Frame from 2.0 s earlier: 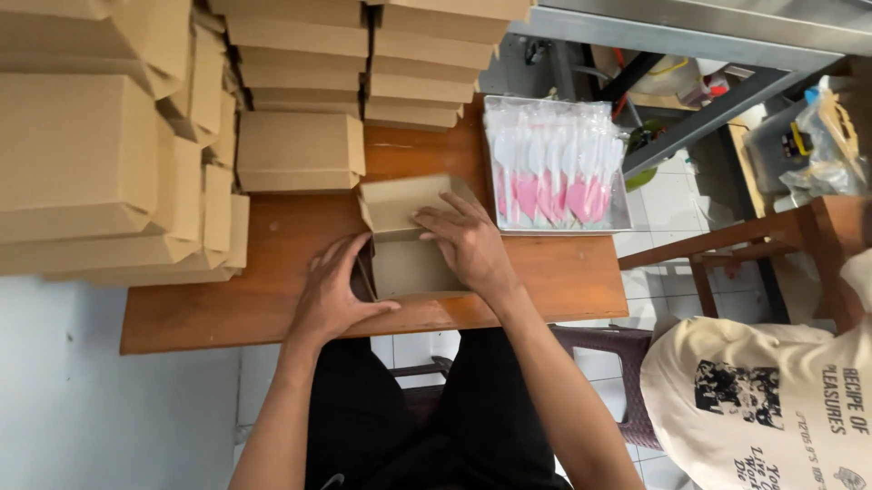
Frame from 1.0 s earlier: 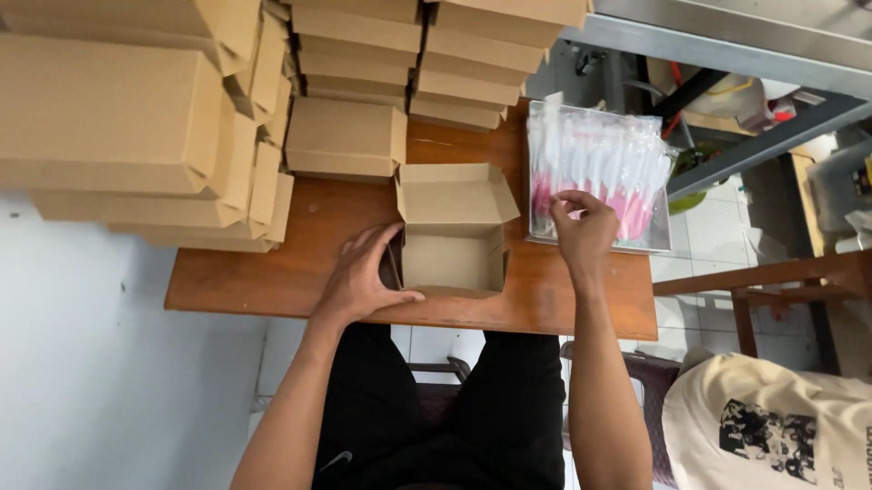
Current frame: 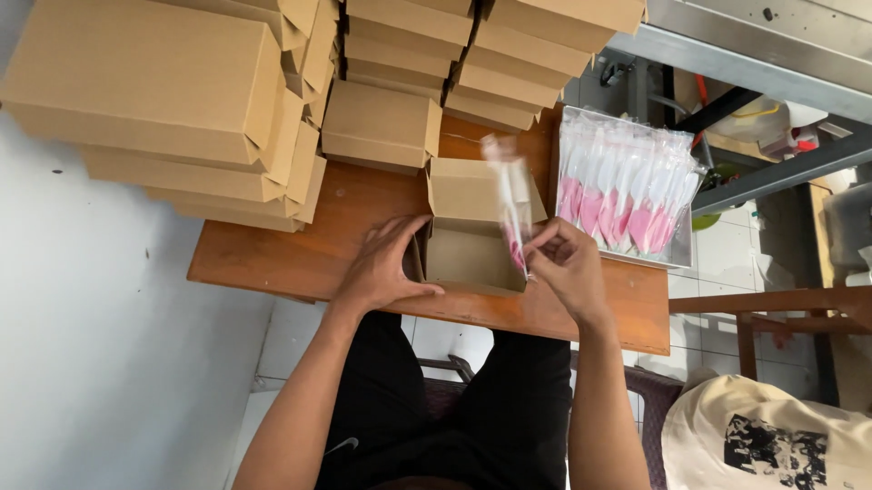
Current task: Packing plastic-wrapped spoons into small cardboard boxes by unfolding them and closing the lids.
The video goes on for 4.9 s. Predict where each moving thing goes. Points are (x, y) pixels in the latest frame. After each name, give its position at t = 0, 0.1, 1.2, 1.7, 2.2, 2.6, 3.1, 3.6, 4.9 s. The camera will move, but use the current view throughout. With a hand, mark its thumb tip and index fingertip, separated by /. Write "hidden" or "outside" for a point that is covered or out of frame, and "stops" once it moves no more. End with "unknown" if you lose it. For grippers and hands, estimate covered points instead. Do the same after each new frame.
plastic-wrapped spoon with pink napkin: (510, 207) (491, 225) (448, 241) (457, 236) (447, 240) (464, 252) (472, 258) (464, 263) (473, 261)
left hand: (435, 295)/(430, 216) (435, 294)/(431, 215) (438, 291)/(427, 210) (437, 292)/(429, 213) (438, 292)/(428, 210) (439, 294)/(430, 214) (438, 296)/(429, 215) (441, 301)/(433, 217) (458, 226)/(440, 206)
right hand: (519, 252)/(529, 245) (506, 257)/(516, 249) (458, 261)/(454, 234) (471, 249)/(464, 226) (468, 252)/(470, 251) (487, 260)/(484, 231) (536, 281)/(566, 261) (514, 270)/(532, 243) (525, 254)/(524, 237)

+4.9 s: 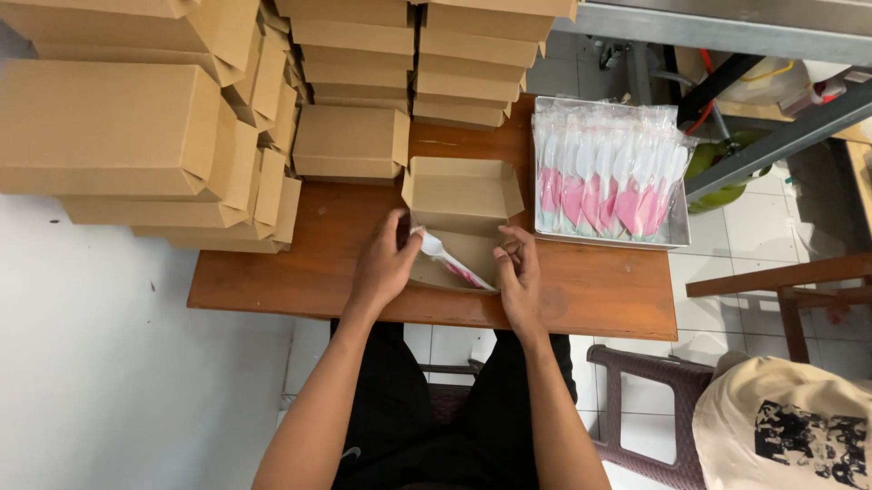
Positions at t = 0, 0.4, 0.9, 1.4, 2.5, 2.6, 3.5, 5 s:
small brown cardboard box: (459, 227) (461, 226) (462, 224) (471, 220) (473, 252) (474, 254) (446, 241) (432, 231)
left hand: (423, 229)/(410, 211) (416, 237)/(407, 216) (417, 229)/(414, 216) (427, 217)/(424, 206) (409, 233)/(435, 205) (427, 253)/(432, 209) (413, 252)/(409, 197) (394, 246)/(387, 217)
right hand: (503, 250)/(500, 233) (508, 252)/(504, 235) (508, 254)/(504, 235) (523, 253)/(537, 223) (535, 255)/(521, 230) (535, 266)/(520, 233) (487, 274)/(497, 236) (456, 284)/(467, 242)

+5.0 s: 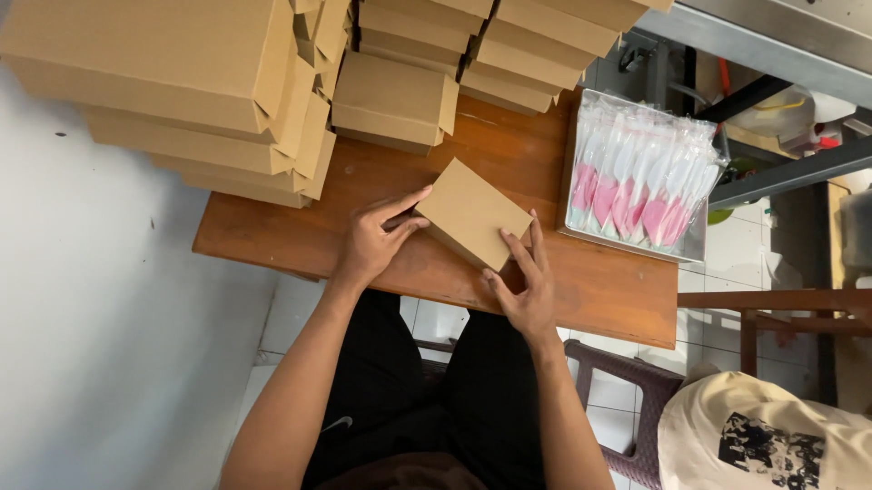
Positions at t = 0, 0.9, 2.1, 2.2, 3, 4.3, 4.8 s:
small brown cardboard box: (473, 214) (470, 211) outside outside outside outside outside
small brown cardboard box: (394, 102) (394, 102) (394, 102) (394, 102) (394, 102) (394, 102) (406, 117)
left hand: (433, 224)/(432, 193) (429, 222)/(428, 196) outside unknown
right hand: (485, 271)/(504, 230) (490, 271)/(497, 230) (508, 275)/(530, 223) (511, 270)/(527, 225) (522, 267)/(522, 242) (520, 266)/(518, 252) (526, 266)/(519, 253)

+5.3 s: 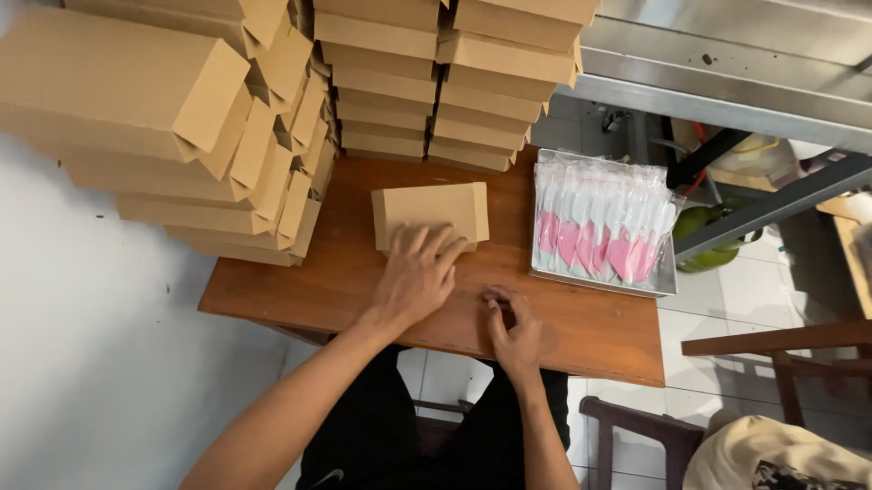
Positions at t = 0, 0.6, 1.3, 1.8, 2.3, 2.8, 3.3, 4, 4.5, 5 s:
small brown cardboard box: (431, 216) (438, 212) (457, 276) (457, 277) (466, 276) (414, 291) outside outside (85, 9) (136, 63)
left hand: (454, 268)/(468, 241) (425, 232)/(399, 180) (436, 308)/(432, 234) (438, 312)/(433, 238) (434, 306)/(412, 244) (312, 345)/(289, 298) outside outside outside (411, 294)/(417, 293)
right hand: (494, 300)/(488, 286) (486, 285)/(497, 259) (465, 319)/(478, 264) (465, 318)/(479, 267) (476, 333)/(484, 285) (421, 416)/(453, 323) (469, 314)/(487, 276) (468, 315)/(474, 290) stops

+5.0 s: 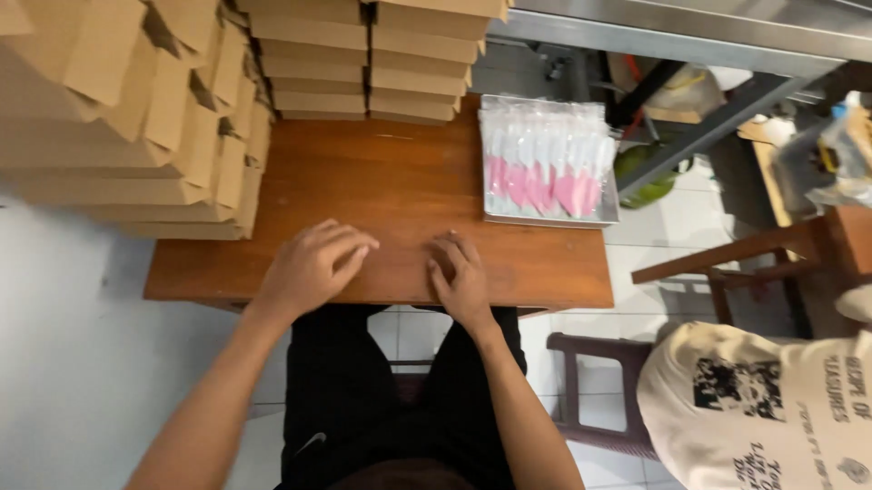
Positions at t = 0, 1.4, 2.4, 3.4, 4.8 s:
small brown cardboard box: hidden outside (536, 102) (425, 224) (427, 192)
left hand: (368, 247)/(375, 246) (370, 223)/(378, 221) (381, 236)/(377, 212) (398, 264)/(366, 175) (416, 262)/(369, 173)
right hand: (434, 261)/(433, 242) outside (565, 153)/(593, 123) (477, 209)/(484, 180) (468, 194)/(465, 171)

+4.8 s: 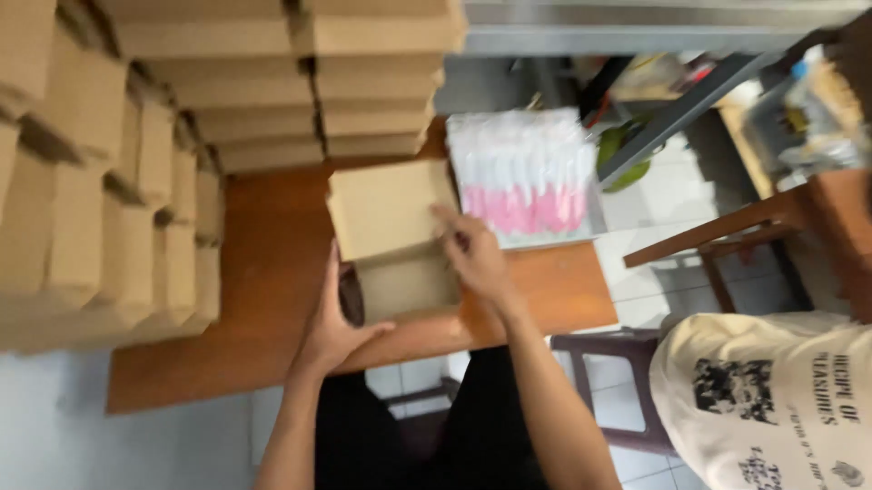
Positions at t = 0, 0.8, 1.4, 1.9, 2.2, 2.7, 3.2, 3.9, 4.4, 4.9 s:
small brown cardboard box: (398, 245) (399, 249) (393, 256) (386, 253) (385, 254) (379, 247) (386, 251) (392, 249) (407, 253) (407, 248)
plastic-wrapped spoon with pink napkin: hidden (548, 189) (519, 221) (411, 263) (408, 265) (398, 262) (394, 265) (381, 270) (398, 282) (398, 282)
left hand: (397, 324)/(332, 237) (394, 323)/(323, 234) (388, 329)/(322, 240) (382, 336)/(320, 241) (379, 337)/(320, 242) (380, 332)/(316, 240) (381, 331)/(318, 238) (384, 331)/(318, 238) (383, 334)/(328, 245) (355, 274)/(362, 249)
right hand: (442, 238)/(435, 214) (548, 221)/(557, 212) (509, 267)/(553, 235) (424, 293)/(414, 287) (419, 289)/(413, 273) (408, 287)/(395, 267) (406, 297)/(398, 257) (376, 277)/(375, 258) (450, 259)/(466, 260) (445, 263)/(455, 244)

